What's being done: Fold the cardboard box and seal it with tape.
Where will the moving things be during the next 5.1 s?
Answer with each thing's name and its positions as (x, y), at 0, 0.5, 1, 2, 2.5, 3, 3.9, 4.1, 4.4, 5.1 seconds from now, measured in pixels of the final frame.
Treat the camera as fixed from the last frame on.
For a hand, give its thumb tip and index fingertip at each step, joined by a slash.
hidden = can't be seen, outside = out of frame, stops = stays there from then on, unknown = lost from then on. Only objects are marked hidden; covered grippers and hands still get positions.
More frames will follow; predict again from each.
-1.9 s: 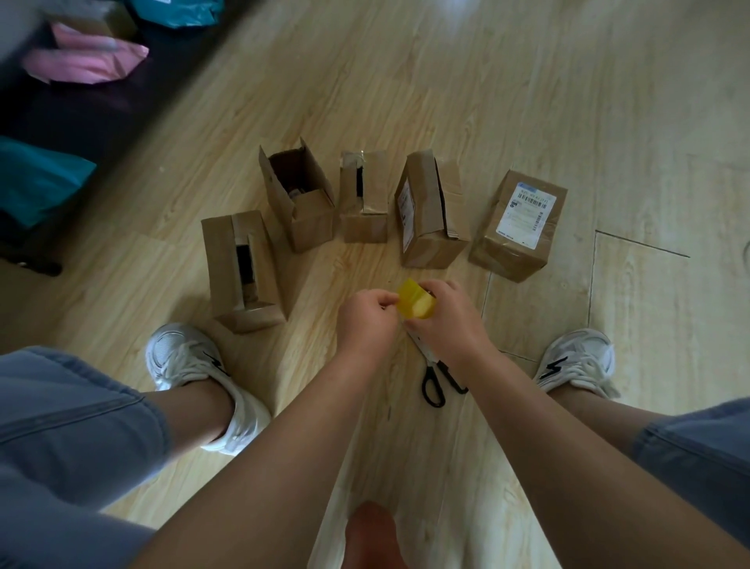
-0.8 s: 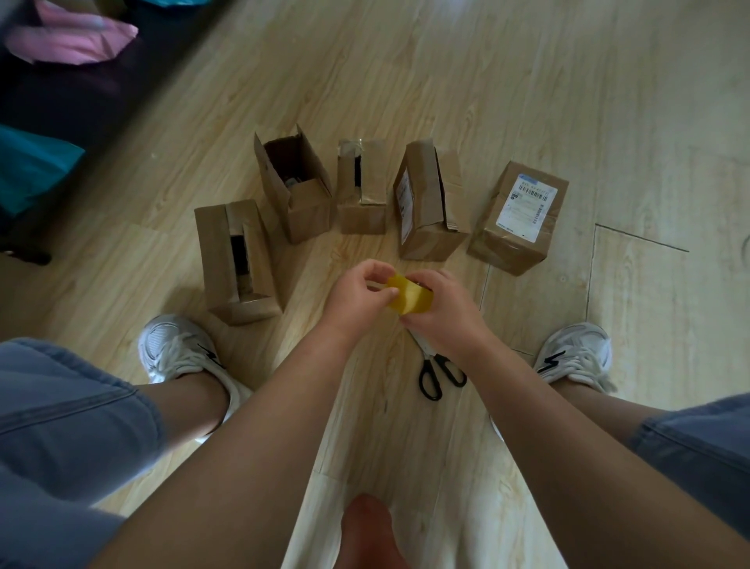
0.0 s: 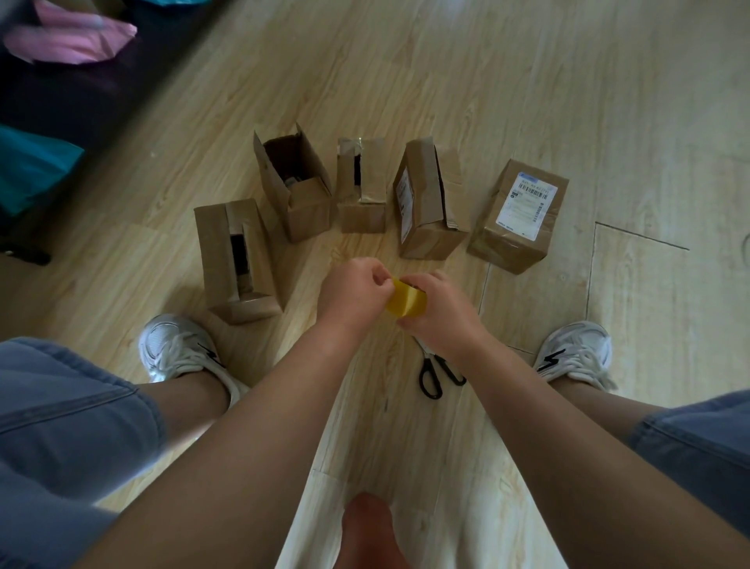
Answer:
yellowish packing tape roll: (405, 299) (414, 301) (413, 306) (443, 310) (503, 283) (501, 291) (494, 300) stops
cardboard box with white side label: (430, 199) (430, 199) (430, 199) (430, 199) (430, 199) (430, 199) (439, 187) (441, 194) (398, 248) (353, 303)
left hand: (387, 276)/(390, 277) (400, 289)/(396, 291) (397, 293)/(396, 285) (406, 290)/(408, 274) (422, 301)/(435, 287) (407, 281)/(422, 271) (435, 197)/(421, 206) (459, 210)/(418, 212) (400, 283)/(381, 280) (332, 340)/(330, 341)
right hand: (400, 315)/(393, 283) (397, 321)/(393, 294) (407, 329)/(408, 299) (441, 319)/(438, 313) (490, 305)/(488, 297) (492, 294)/(482, 292) (451, 213)/(470, 199) (451, 230)/(474, 212) (409, 296)/(432, 272) (363, 347)/(383, 311)

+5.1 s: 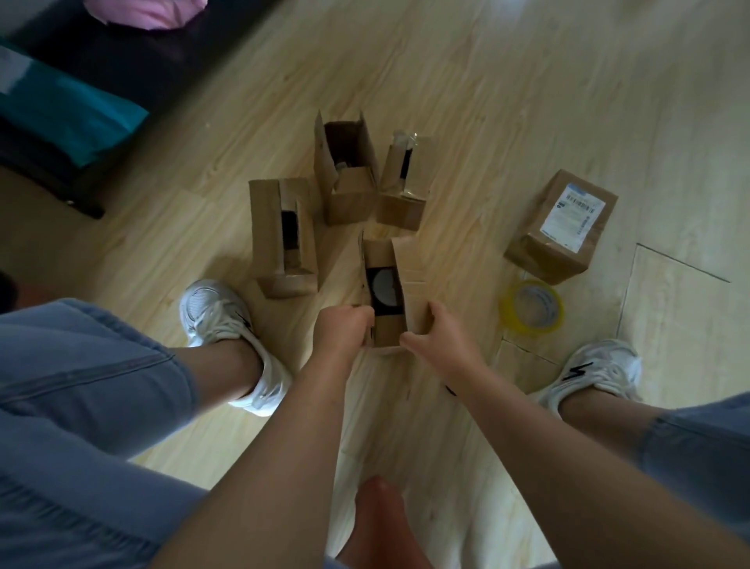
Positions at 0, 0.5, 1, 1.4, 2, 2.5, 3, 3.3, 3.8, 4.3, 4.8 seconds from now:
cardboard box with white side label: (393, 291) (398, 290) (410, 293) (385, 295) (391, 319) (403, 324) (385, 307) (384, 311) (390, 308) (390, 295) (389, 289)
left hand: (372, 324)/(371, 324) (380, 295)/(386, 298) (383, 332)/(379, 320) (373, 295)/(357, 280) (372, 302)/(348, 312) (383, 319)/(367, 320) (362, 319)/(364, 317) (367, 339)/(357, 304) (374, 313)/(353, 296) (353, 298)/(349, 278) (386, 294)/(363, 285)
right hand: (400, 335)/(421, 303) (419, 328)/(433, 295) (424, 322)/(450, 293) (390, 348)/(414, 304) (418, 355)/(380, 342) (448, 332)/(449, 305) (419, 320)/(430, 292) (425, 345)/(430, 305) (430, 320)/(433, 308) (404, 322)/(415, 305) (407, 310)/(411, 285)

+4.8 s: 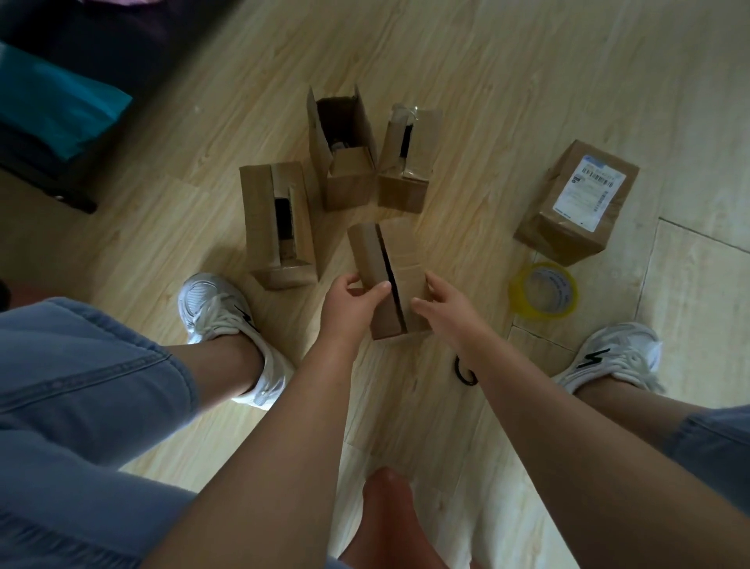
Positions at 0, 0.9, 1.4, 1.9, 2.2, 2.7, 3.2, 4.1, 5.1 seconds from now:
yellowish packing tape roll: (544, 291) (546, 286) (542, 295) (539, 300) (523, 299) (498, 248) (461, 268) (449, 290) (457, 316)
cardboard box with white side label: (390, 278) (389, 250) (386, 247) (396, 250) (394, 248) (390, 264) stops
left hand: (388, 284)/(364, 275) (453, 269)/(465, 243) (449, 267)/(462, 249) (436, 289)/(450, 274) (438, 281)/(456, 267) (446, 231)/(440, 203) (431, 224)/(431, 226) (403, 228)/(411, 242) (369, 189)/(376, 205)
right hand: (411, 299)/(414, 273) (548, 298)/(549, 283) (544, 317)/(529, 312) (516, 322)/(520, 325) (525, 307)/(517, 302) (517, 266)/(502, 246) (484, 278)/(463, 262) (452, 295)/(450, 288) (442, 261)/(466, 295)

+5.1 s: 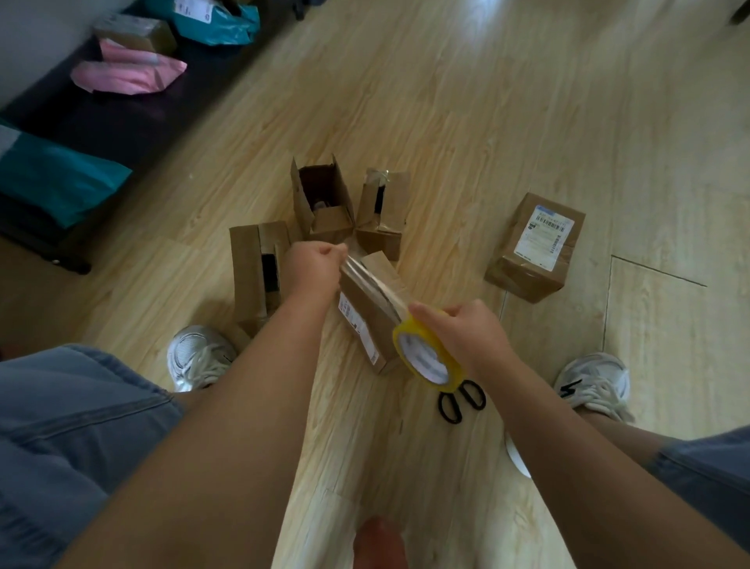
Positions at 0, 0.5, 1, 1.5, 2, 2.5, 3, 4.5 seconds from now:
yellowish packing tape roll: (428, 354) (415, 332) (395, 331) (392, 332) (395, 333) (394, 331) (416, 353) (423, 375)
left hand: (345, 245)/(351, 258) (349, 231)/(352, 240) (340, 248)/(344, 259) (343, 261)/(336, 266) (347, 268)/(325, 270) (352, 273)/(349, 262) (353, 275)/(349, 262) (391, 315)/(374, 281)
right hand: (412, 305)/(436, 335) (404, 286)/(430, 318) (388, 292)/(408, 317) (388, 293)/(407, 320) (389, 294)/(407, 321) (380, 289)/(405, 319) (403, 320)/(420, 355) (420, 346)/(432, 382)

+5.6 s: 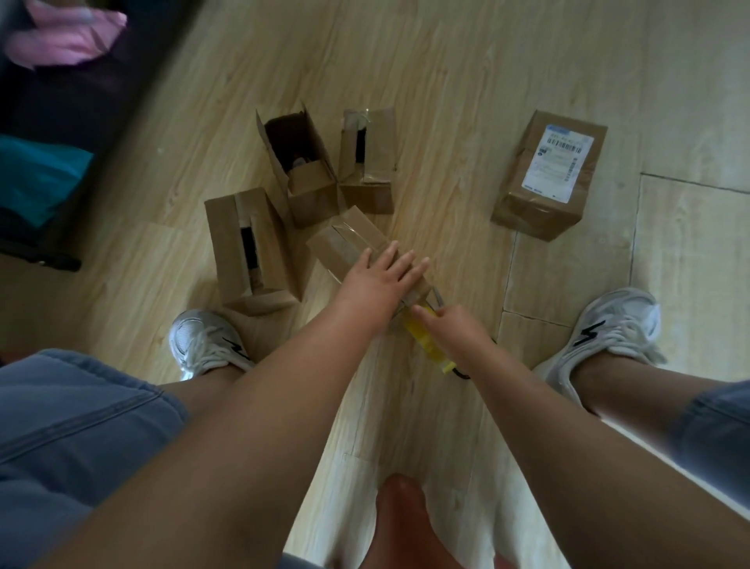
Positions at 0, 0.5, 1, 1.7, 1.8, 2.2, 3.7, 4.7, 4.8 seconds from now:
yellowish packing tape roll: (429, 341) (429, 312) (481, 311) (498, 299) (492, 298) (503, 293) (452, 302) (474, 306) (464, 304)
cardboard box with white side label: (366, 260) (354, 257) (391, 282) (407, 280) (401, 280) (409, 281) (367, 281) (405, 292) (401, 290)
left hand: (375, 316)/(424, 251) (374, 306)/(399, 232) (392, 320)/(403, 229) (377, 319)/(379, 218) (365, 321)/(364, 221) (377, 325)/(366, 231) (403, 311)/(410, 225) (388, 323)/(387, 223) (380, 323)/(379, 223)
right hand: (412, 306)/(422, 329) (422, 296)/(433, 322) (453, 294)/(492, 317) (466, 275)/(506, 295) (470, 276)/(503, 291) (472, 274)/(505, 289) (416, 275)/(452, 278) (432, 266)/(486, 297) (428, 264)/(481, 291)

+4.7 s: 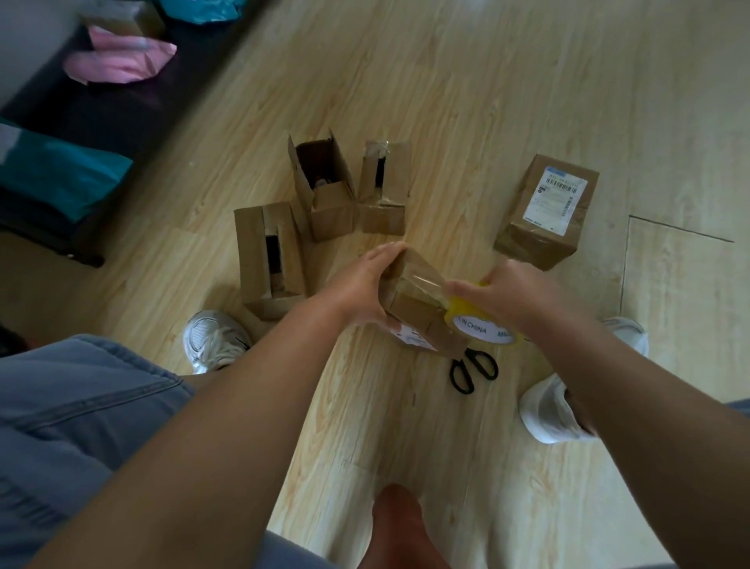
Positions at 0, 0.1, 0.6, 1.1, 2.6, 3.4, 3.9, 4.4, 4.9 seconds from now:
yellowish packing tape roll: (479, 318) (470, 315) (479, 329) (490, 338) (478, 330) (466, 330) (477, 333) (468, 315) (482, 295)
cardboard box with white side label: (416, 303) (412, 300) (401, 304) (401, 305) (396, 306) (394, 305) (394, 305) (383, 292) (411, 297)
left hand: (399, 330)/(403, 240) (391, 330)/(395, 239) (363, 332)/(368, 245) (356, 330)/(358, 247) (428, 339)/(426, 277) (439, 349)/(426, 273) (421, 345)/(434, 274) (425, 332)/(437, 255) (426, 330)/(420, 239)
right hand: (443, 279)/(490, 311) (439, 276)/(486, 305) (447, 297)/(491, 325) (458, 306)/(501, 336) (457, 305)/(482, 323) (450, 313)/(474, 330) (469, 318)/(478, 327) (458, 298)/(473, 317) (460, 273)/(503, 299)

